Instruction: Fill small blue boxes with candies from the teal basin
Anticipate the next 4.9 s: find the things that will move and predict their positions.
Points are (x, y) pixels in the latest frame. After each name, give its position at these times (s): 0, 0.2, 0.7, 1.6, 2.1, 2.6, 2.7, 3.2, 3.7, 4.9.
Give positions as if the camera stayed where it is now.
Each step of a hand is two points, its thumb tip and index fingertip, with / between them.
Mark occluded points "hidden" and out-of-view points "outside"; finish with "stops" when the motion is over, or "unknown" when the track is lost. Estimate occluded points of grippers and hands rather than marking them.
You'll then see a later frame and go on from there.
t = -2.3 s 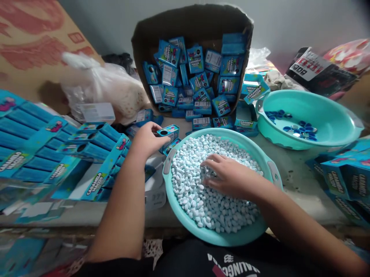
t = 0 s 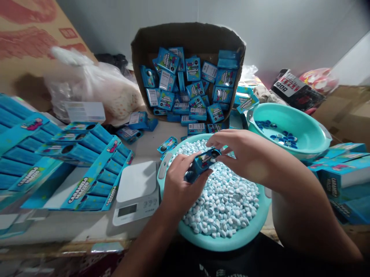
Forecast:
small blue candy box: (203, 163) (203, 163) (204, 162) (127, 175) (122, 178) (122, 178) (122, 178) (104, 169) (43, 161) (59, 165)
left hand: (209, 171)/(202, 153) (209, 171)/(202, 153) (207, 172)/(201, 153) (126, 177)/(113, 161) (89, 173)/(95, 160) (75, 178)/(87, 165) (84, 177)/(89, 164) (107, 178)/(113, 154) (55, 167)/(66, 149) (159, 148)/(158, 145)
right hand: (221, 155)/(207, 150) (222, 152)/(205, 138) (215, 153)/(220, 156) (206, 187)/(200, 170) (209, 177)/(208, 177) (209, 170)/(208, 168) (209, 170)/(208, 167) (209, 169)/(207, 169) (208, 169)/(206, 172) (208, 174)/(206, 174)

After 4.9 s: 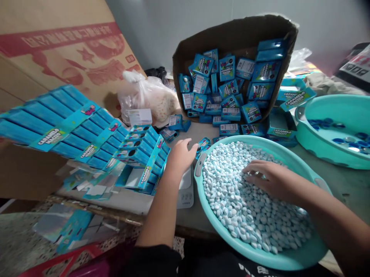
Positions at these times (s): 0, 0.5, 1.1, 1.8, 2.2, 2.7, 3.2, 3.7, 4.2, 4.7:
small blue candy box: (203, 145) (177, 143) (177, 163) (177, 163) (177, 163) (173, 157) (235, 174) (228, 169) (224, 160) (234, 171)
left hand: (194, 147)/(193, 145) (169, 144)/(171, 152) (128, 169)/(116, 165) (144, 182)/(114, 174) (176, 177)/(156, 162) (181, 161)/(171, 153) (250, 179)/(244, 170) (238, 175)/(236, 162) (228, 171)/(223, 157) (232, 182)/(240, 164)
right hand: (244, 178)/(241, 178) (247, 177)/(243, 179) (244, 181)/(240, 177) (244, 181)/(241, 176) (245, 185)/(241, 175) (251, 182)/(251, 182) (244, 168)/(242, 164) (240, 169)/(227, 163) (263, 187)/(257, 173) (260, 172)/(257, 174)

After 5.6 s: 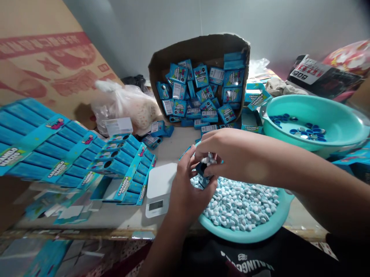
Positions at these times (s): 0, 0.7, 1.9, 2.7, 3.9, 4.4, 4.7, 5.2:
small blue candy box: (203, 171) (166, 157) (155, 176) (155, 176) (181, 163) (160, 174) stops
left hand: (213, 177)/(194, 147) (173, 165)/(142, 147) (127, 181)/(124, 178) (148, 179)/(125, 172) (179, 170)/(179, 154) (160, 175)/(152, 166) (152, 177)/(150, 172) (140, 179)/(139, 176)
right hand: (205, 167)/(204, 170) (225, 147)/(221, 148) (226, 172)/(222, 173) (223, 171)/(222, 170) (224, 168)/(221, 164) (222, 174)/(220, 168) stops

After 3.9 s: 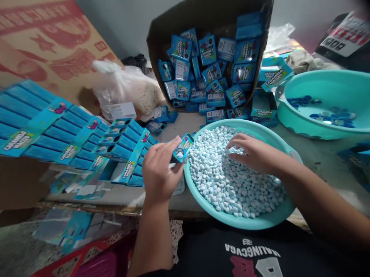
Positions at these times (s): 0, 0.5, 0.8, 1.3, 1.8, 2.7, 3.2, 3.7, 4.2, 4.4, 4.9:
small blue candy box: (183, 148) (162, 159) (162, 159) (161, 158) (161, 158) (167, 152) (159, 160) stops
left hand: (181, 155)/(181, 138) (162, 160)/(154, 151) (155, 161)/(152, 156) (142, 163)/(141, 160) (161, 164)/(150, 153) (168, 158)/(161, 147) (158, 165)/(144, 158) (158, 179)/(146, 176) (138, 188)/(139, 186) (132, 192)/(134, 190) (127, 199)/(130, 200)
right hand: (229, 155)/(226, 151) (227, 161)/(225, 155) stops

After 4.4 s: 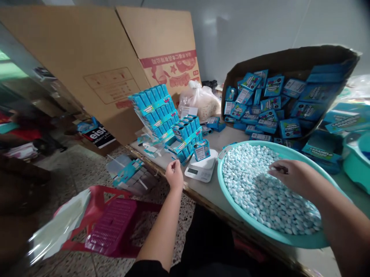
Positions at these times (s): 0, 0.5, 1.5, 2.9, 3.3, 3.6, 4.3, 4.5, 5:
small blue candy box: (202, 150) (202, 150) (170, 129) (177, 132) stops
small blue candy box: (230, 146) (230, 146) (230, 146) (230, 146) (223, 143) (207, 135) (201, 150) stops
left hand: (177, 161)/(177, 161) (173, 163)/(173, 166) (172, 126)/(167, 129) (217, 153)/(222, 141) (224, 146)/(222, 139) (209, 138)/(199, 129) (188, 152)/(176, 142) (169, 150)/(159, 145) (183, 159)/(172, 154)
right hand: (269, 170)/(271, 175) (265, 165)/(267, 168) (261, 166)/(262, 168) stops

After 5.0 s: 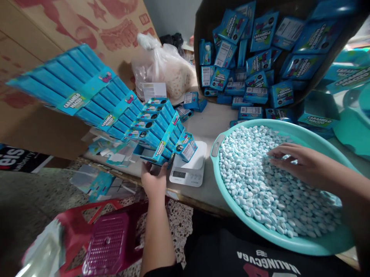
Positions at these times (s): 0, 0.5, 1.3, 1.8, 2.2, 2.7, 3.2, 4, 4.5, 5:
small blue candy box: (186, 147) (186, 147) (213, 135) (221, 137) (179, 147) (180, 149) (180, 149) (180, 150) (144, 167) hidden
left hand: (166, 163)/(148, 159) (165, 163)/(145, 160) (208, 143)/(214, 125) (217, 145)/(227, 127) (187, 150)/(175, 142) (168, 159)/(158, 155) (158, 171)/(157, 172) (175, 159)/(159, 148) (145, 155)/(136, 151) unknown
right hand: (268, 160)/(266, 158) (268, 160)/(267, 159) (269, 159)/(265, 160) (270, 161)/(265, 160) (269, 162)/(264, 159) (267, 162)/(264, 159) (267, 167)/(269, 166) (269, 166)/(269, 165) (270, 165)/(268, 162) (271, 161)/(268, 162)

